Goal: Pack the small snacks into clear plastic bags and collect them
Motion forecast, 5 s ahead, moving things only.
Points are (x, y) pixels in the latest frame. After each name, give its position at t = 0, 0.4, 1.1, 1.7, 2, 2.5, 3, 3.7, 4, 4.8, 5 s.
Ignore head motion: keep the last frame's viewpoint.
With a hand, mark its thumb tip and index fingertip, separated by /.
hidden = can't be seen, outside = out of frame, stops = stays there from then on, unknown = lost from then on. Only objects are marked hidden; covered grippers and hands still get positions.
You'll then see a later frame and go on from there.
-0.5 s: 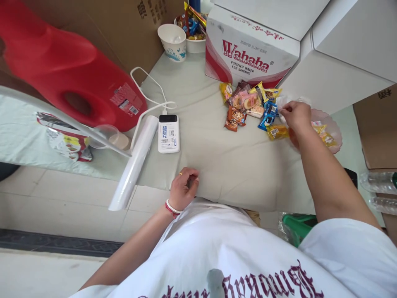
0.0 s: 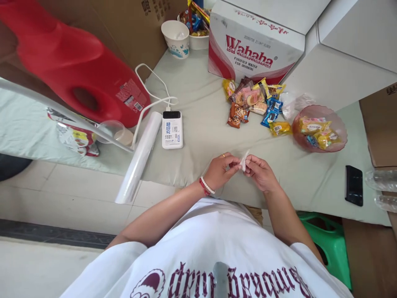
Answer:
clear plastic bag: (245, 160) (247, 159) (240, 163) (230, 158) (231, 160) (236, 165) (240, 153) (238, 152) (238, 165) (248, 150) (248, 150)
left hand: (243, 167)/(241, 164) (240, 175)/(236, 160) (240, 170)/(238, 153) (232, 166)/(230, 168) (231, 169)/(230, 173) (223, 163)/(218, 163) (222, 163)/(219, 161) (218, 154)/(219, 160) (209, 139)/(205, 147) (223, 143)/(222, 147) (242, 154)/(233, 162)
right hand: (246, 161)/(247, 168) (256, 164)/(258, 166) (246, 170)/(247, 171) (242, 171)/(243, 173) (242, 171)/(242, 168) (253, 168)/(254, 168) (265, 171)/(265, 170) (258, 159)/(258, 160) (275, 160)/(276, 165) (267, 151)/(273, 157) (265, 152)/(271, 158)

